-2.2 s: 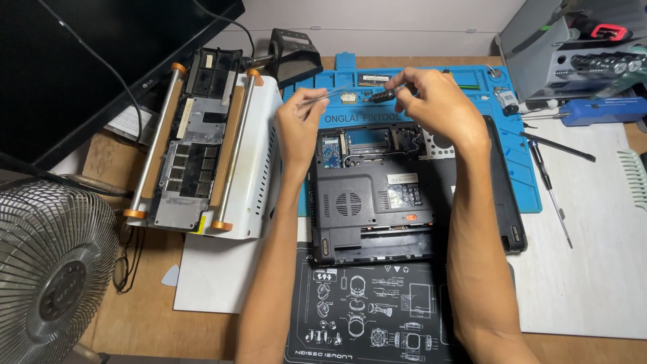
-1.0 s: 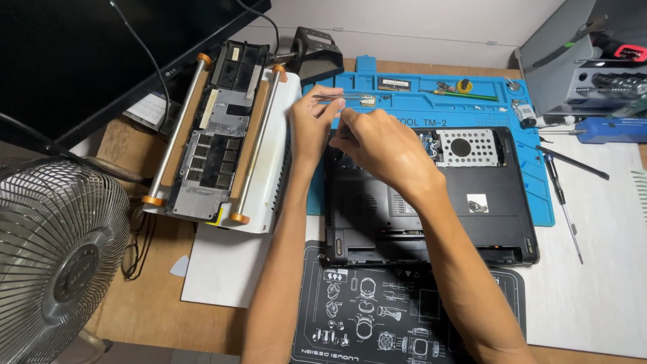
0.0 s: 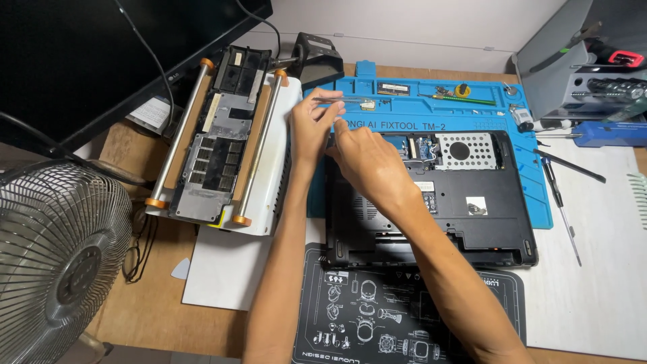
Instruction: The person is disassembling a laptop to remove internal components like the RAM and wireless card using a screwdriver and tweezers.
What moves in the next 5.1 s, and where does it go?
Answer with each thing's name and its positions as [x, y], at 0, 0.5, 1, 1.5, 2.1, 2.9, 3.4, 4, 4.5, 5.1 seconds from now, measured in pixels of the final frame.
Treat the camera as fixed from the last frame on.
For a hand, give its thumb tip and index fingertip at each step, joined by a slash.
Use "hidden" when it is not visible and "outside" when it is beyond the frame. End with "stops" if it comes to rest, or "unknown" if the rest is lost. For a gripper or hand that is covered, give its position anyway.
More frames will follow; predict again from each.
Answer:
metal tweezers: [339, 101] [340, 98] [339, 98] [341, 96] [337, 93] [321, 95] stops
left hand: [341, 102]/[342, 94] [338, 101]/[342, 94] [338, 101]/[342, 94] [342, 98]/[345, 90] [336, 94]/[341, 89] [325, 95]/[323, 99] [325, 97]/[325, 99] stops
right hand: [340, 151]/[341, 129] [341, 154]/[345, 143] [338, 155]/[343, 137] [338, 156]/[338, 130] [341, 160]/[340, 145] [338, 168]/[338, 143] [341, 156]/[339, 137] [336, 152]/[339, 133] [343, 164]/[334, 137] [345, 162]/[334, 132]

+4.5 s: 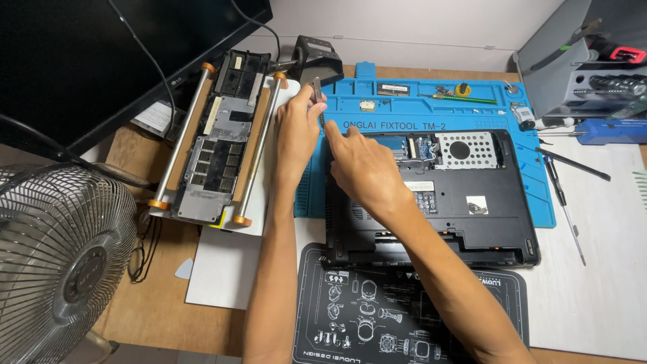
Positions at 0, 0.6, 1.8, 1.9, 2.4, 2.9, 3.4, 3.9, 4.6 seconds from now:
black precision screwdriver: hidden hidden hidden hidden hidden hidden [338, 149] [354, 143] [402, 101]
left hand: [322, 102]/[325, 102] [322, 103]/[324, 102] [322, 103]/[325, 102] [322, 103]/[325, 102] [322, 103]/[324, 103] [322, 104]/[325, 103] [322, 103]/[325, 100] [320, 105]/[325, 101] [334, 100]/[338, 96]
right hand: [342, 165]/[333, 138] [344, 163]/[334, 133] [342, 160]/[335, 134] [347, 166]/[333, 134] [342, 157]/[340, 136] [340, 166]/[333, 137] [348, 164]/[335, 135] [358, 162]/[349, 137] [392, 99]/[406, 98]

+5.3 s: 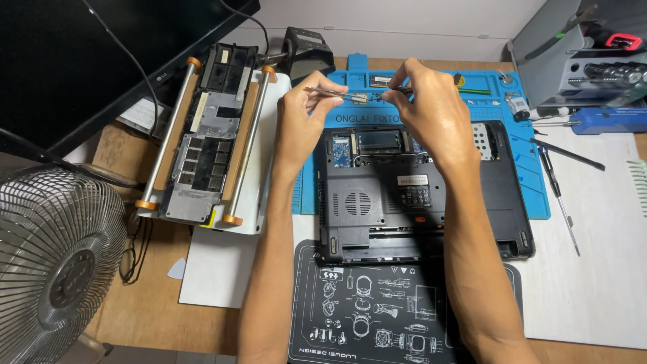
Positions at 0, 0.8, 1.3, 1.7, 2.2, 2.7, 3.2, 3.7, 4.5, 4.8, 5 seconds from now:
metal tweezers: [332, 93] [340, 93] [342, 99] [341, 102] [341, 103] [342, 104] [340, 104] [340, 102] [337, 98] stops
black precision screwdriver: [394, 93] [401, 93] [409, 92] [409, 92] [410, 93] [413, 93] [414, 95] [411, 103] [407, 121] [382, 136] [369, 141]
left hand: [339, 98]/[343, 96] [347, 96]/[349, 96] [351, 103]/[350, 105] [348, 102]/[348, 106] [348, 104]/[349, 104] [351, 107]/[350, 107] [348, 107]/[348, 105] [346, 104]/[346, 103] stops
right hand: [385, 93]/[395, 91] [389, 92]/[401, 89] [397, 87]/[410, 88] [399, 86]/[411, 88] [398, 87]/[410, 89] [402, 87]/[415, 89] [403, 89]/[414, 93] [400, 99]/[411, 100] [397, 126]/[399, 121] [374, 144]/[378, 141] [364, 149]/[369, 145]

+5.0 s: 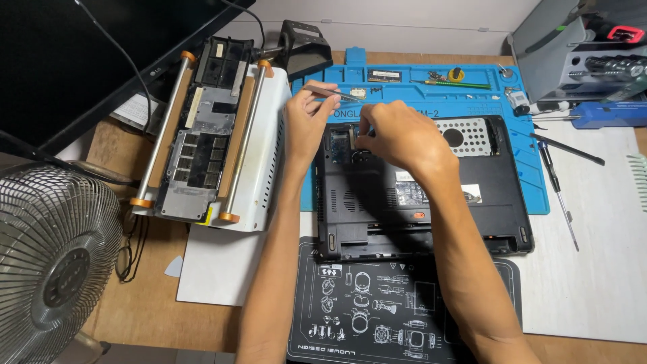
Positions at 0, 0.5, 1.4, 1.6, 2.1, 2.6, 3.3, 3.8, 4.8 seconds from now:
black precision screwdriver: [366, 136] [357, 136] [359, 137] [360, 138] [367, 136] [444, 120] [494, 99] stops
right hand: [362, 145]/[366, 141] [360, 143]/[366, 141] [361, 146]/[363, 138] [362, 146]/[364, 138] [366, 145]/[368, 137] [431, 121]/[446, 123] [477, 97]/[495, 103] [476, 100]/[489, 104] [475, 95]/[494, 98]

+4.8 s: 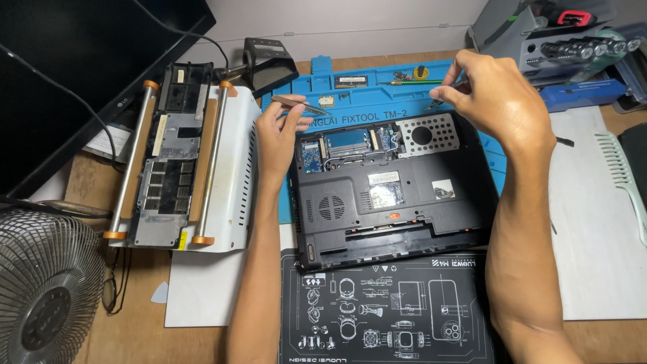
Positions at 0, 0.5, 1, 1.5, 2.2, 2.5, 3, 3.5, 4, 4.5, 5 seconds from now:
black precision screwdriver: [451, 92] [480, 91] [487, 90] [487, 88] [484, 90] [484, 88] [486, 85] [486, 85] [489, 84] [487, 85] [484, 87]
right hand: [434, 93]/[453, 94] [471, 88]/[485, 92] [475, 90]/[490, 94] [475, 85]/[495, 93] [478, 94]/[484, 91] [484, 83]/[490, 90] [478, 91]/[492, 82] [484, 90]/[489, 89] [473, 83]/[497, 77] [482, 79]/[496, 86] [476, 95]/[489, 84]

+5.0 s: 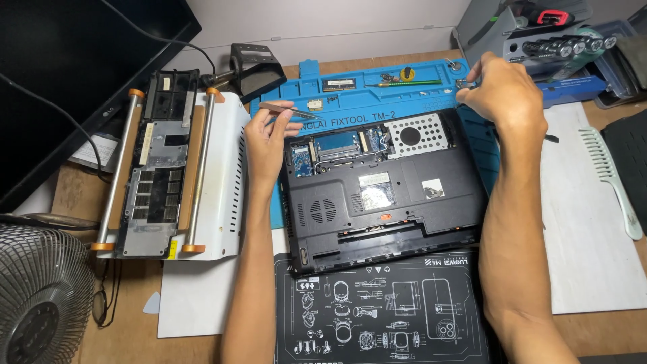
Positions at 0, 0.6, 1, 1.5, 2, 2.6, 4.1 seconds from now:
metal tweezers: [288, 110] [293, 109] [323, 92] [367, 89] [356, 90] stops
left hand: [288, 109]/[294, 106] [295, 111]/[299, 105] [326, 98]/[335, 91] [371, 93]/[377, 85] [359, 92]/[365, 84] [358, 94]/[362, 86] [359, 97]/[364, 91]
right hand: [462, 96]/[474, 84] [464, 95]/[475, 83] [463, 92]/[475, 83] [457, 91]/[474, 82] [479, 81]/[480, 86] [469, 79]/[478, 88] [472, 88]/[477, 96]

